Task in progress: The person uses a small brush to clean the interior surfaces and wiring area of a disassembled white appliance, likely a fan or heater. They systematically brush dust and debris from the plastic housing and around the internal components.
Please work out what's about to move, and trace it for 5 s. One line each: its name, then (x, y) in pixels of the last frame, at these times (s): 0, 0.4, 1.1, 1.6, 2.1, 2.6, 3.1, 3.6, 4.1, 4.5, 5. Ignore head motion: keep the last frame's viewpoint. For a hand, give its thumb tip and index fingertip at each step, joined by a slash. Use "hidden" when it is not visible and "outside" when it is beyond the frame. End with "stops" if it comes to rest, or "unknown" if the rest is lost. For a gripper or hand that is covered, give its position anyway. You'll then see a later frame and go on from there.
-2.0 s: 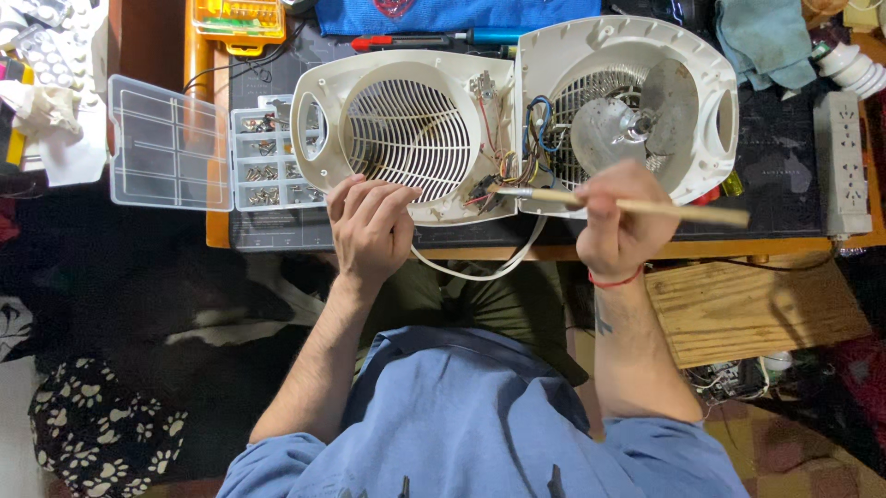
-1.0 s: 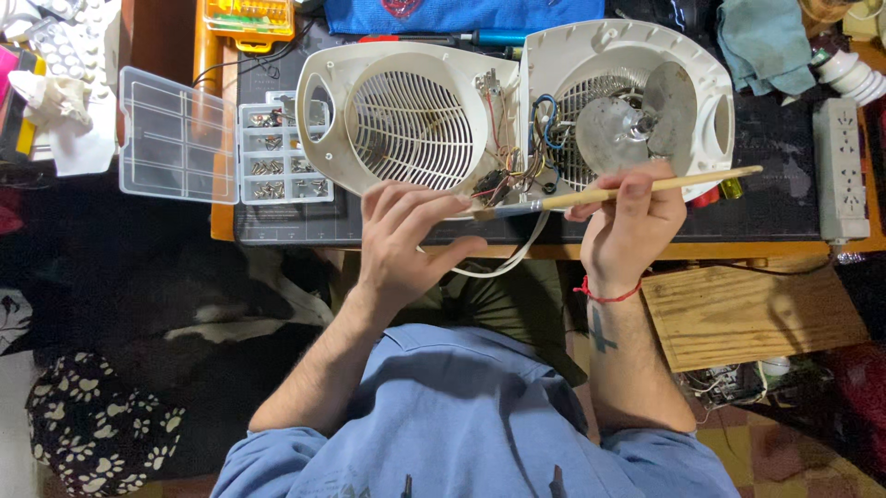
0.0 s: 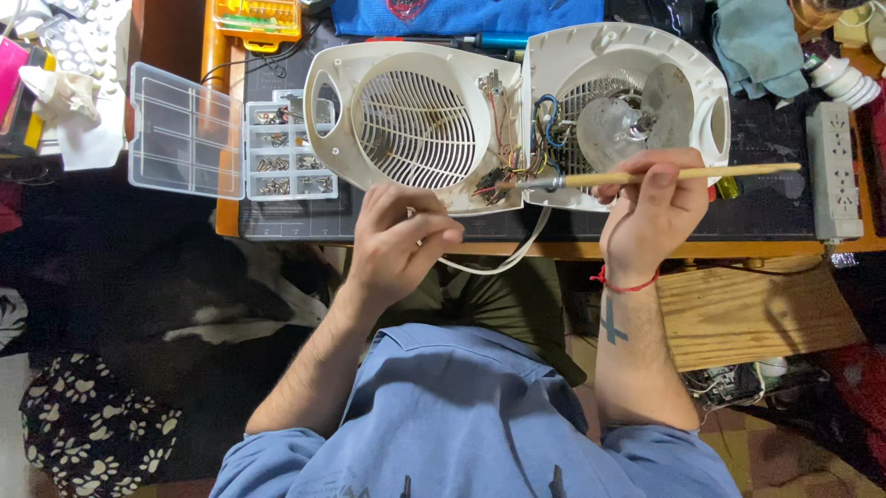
wooden-handled paintbrush: (647, 176) (635, 152) (521, 174) (510, 126) (507, 133) (519, 146) (536, 145) (524, 146) (519, 143) (497, 147) (491, 140)
left hand: (462, 237)/(460, 231) (448, 204)/(442, 204) (437, 183)/(439, 179) (436, 188)/(435, 184) (433, 192)/(436, 183) stops
right hand: (679, 161)/(642, 169) (606, 149)/(614, 144) (488, 174)/(498, 171) (488, 143)/(490, 134) (487, 152)/(483, 140) (495, 162)/(486, 153) (512, 159)/(497, 149) (499, 157)/(493, 151) (496, 158)/(480, 142) (483, 163)/(465, 140) (474, 159)/(457, 133)

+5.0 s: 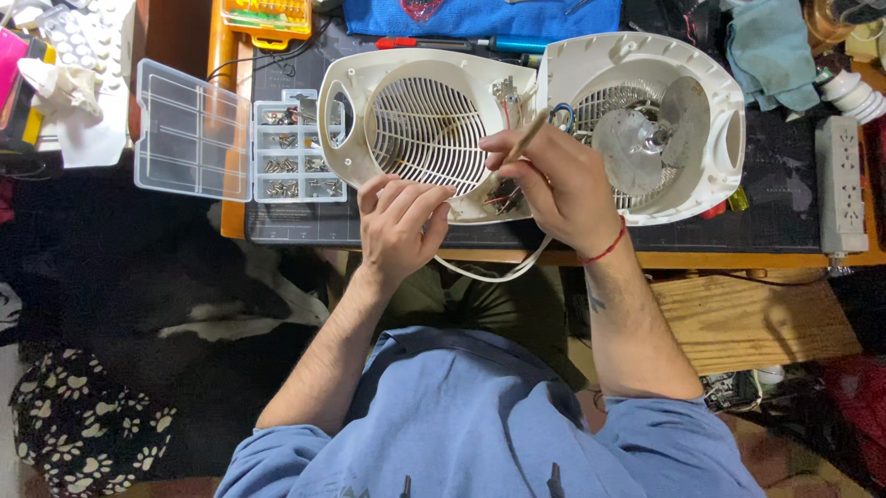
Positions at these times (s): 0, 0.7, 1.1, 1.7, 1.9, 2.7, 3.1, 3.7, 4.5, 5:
wooden-handled paintbrush: (516, 151) (631, 148) (633, 177) (662, 190) (673, 188) (636, 191) (656, 184) (645, 160) (577, 163) (644, 204)
left hand: (448, 202)/(451, 193) (454, 202)/(462, 187) (485, 237)/(492, 228) (502, 262)/(506, 262) (512, 279)/(506, 279) (507, 258)/(503, 215) (491, 240)/(480, 240) (459, 196)/(460, 183) (447, 194)/(457, 190) (448, 191)/(458, 190)
right hand: (498, 169)/(481, 142) (637, 134)/(633, 137) (630, 173)/(627, 167) (660, 198)/(627, 190) (664, 193)/(635, 185) (614, 200)/(598, 186) (636, 190)/(615, 181) (616, 158)/(594, 154) (538, 168)/(535, 158) (604, 200)/(594, 190)

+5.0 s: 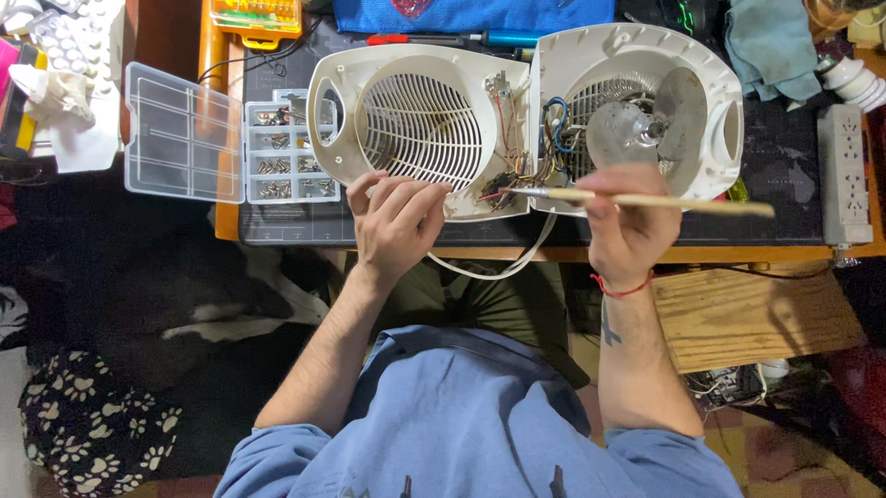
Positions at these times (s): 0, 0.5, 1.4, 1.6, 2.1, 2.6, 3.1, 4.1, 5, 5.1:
wooden-handled paintbrush: (634, 201) (572, 257) (569, 271) (553, 270) (582, 262) (594, 238) (593, 233) (489, 195) (494, 187) (504, 184)
right hand: (593, 197)/(584, 187) (544, 244)/(544, 233) (541, 262)/(541, 244) (528, 257)/(531, 246) (548, 256)/(541, 240) (559, 228)/(553, 216) (560, 226)/(554, 217) (472, 200)/(478, 200) stops

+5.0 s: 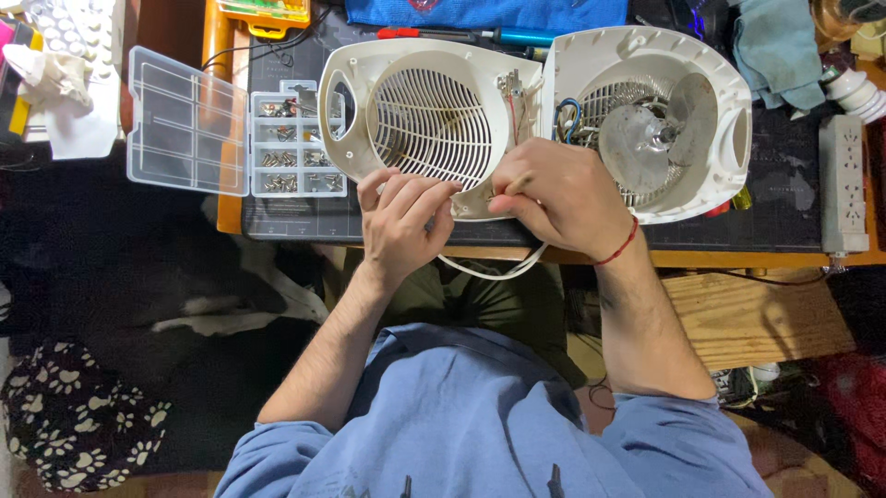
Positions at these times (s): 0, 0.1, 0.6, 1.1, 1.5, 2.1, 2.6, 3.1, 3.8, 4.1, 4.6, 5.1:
wooden-handled paintbrush: (515, 187) (525, 184) (476, 190) (526, 182) (634, 139) (629, 189) (653, 214) (670, 215) (666, 212) (654, 223) (664, 208) (662, 209)
left hand: (450, 199)/(458, 187) (450, 199)/(458, 187) (448, 197)/(457, 187) (448, 196)/(456, 188) (450, 196)/(458, 185) (505, 244)/(505, 217) (516, 251)/(511, 241) (504, 259)/(504, 255) (517, 296)/(503, 247) (521, 272)/(518, 227) (502, 243)/(501, 233) (465, 186)/(483, 171)
right hand: (490, 201)/(502, 198) (496, 200)/(500, 195) (473, 206)/(493, 202) (497, 203)/(496, 195) (578, 149)/(582, 148) (640, 170)/(625, 189) (634, 220)/(614, 206) (642, 227)/(622, 212) (637, 221)/(621, 206) (616, 238)/(603, 217) (661, 209)/(623, 200) (627, 209)/(633, 199)

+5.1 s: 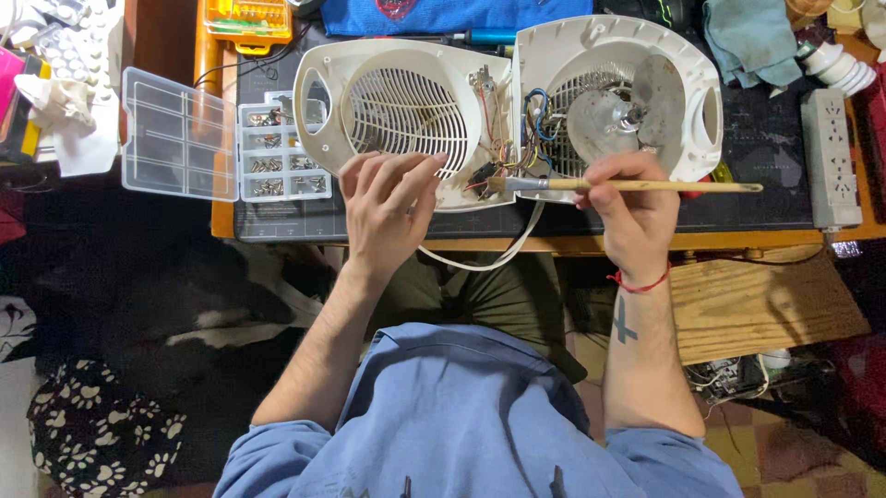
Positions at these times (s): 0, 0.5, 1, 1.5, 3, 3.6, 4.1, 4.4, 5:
wooden-handled paintbrush: (626, 185) (584, 216) (604, 207) (619, 170) (616, 189) (616, 186) (639, 183) (635, 189) (556, 194)
left hand: (434, 175)/(446, 158) (420, 178)/(436, 165) (423, 179)/(434, 169) (455, 202)/(460, 182) (464, 243)/(464, 238) (468, 266)/(461, 257) (432, 191)/(441, 181) (418, 178)/(438, 168) (415, 181)/(435, 170)
right hand: (591, 187)/(599, 178) (551, 213)/(544, 207) (564, 208)/(556, 204) (618, 156)/(606, 169) (629, 174)/(607, 182) (627, 170)/(608, 180) (626, 172)/(621, 169) (615, 188)/(618, 177) (526, 198)/(522, 191)

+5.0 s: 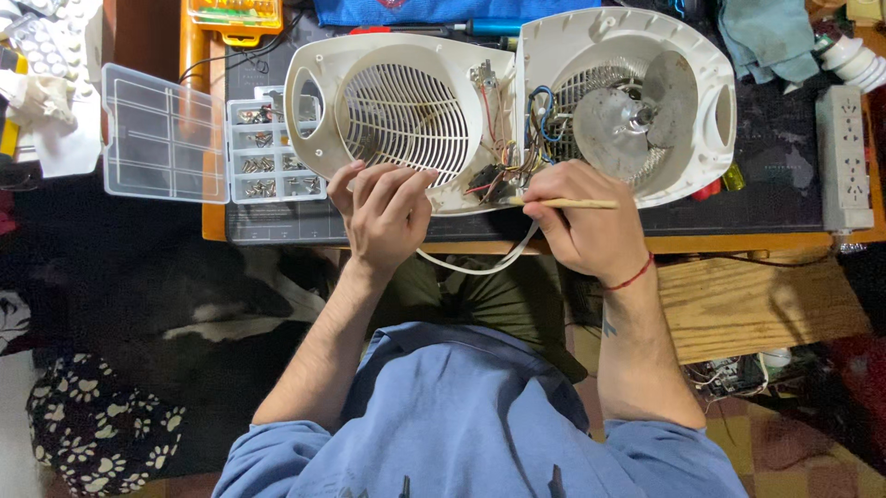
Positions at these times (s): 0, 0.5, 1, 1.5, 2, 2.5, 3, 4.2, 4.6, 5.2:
wooden-handled paintbrush: (561, 203) (585, 224) (519, 260) (508, 256) (609, 211) (617, 203) (623, 212) (619, 200) (605, 206) (629, 194)
left hand: (413, 185)/(434, 174) (413, 183)/(432, 176) (413, 185)/(430, 176) (413, 185)/(430, 177) (412, 186)/(428, 174) (474, 257)/(469, 221) (468, 261)/(466, 258) (439, 241)/(452, 224) (466, 238)/(466, 223) (444, 214)/(442, 215)
right hand: (530, 208)/(525, 199) (542, 223)/(537, 210) (498, 241)/(502, 245) (486, 248)/(482, 242) (589, 224)/(574, 206) (631, 206)/(615, 192) (636, 217)/(616, 202) (632, 206)/(623, 188) (606, 207)/(607, 191) (615, 194)/(616, 184)

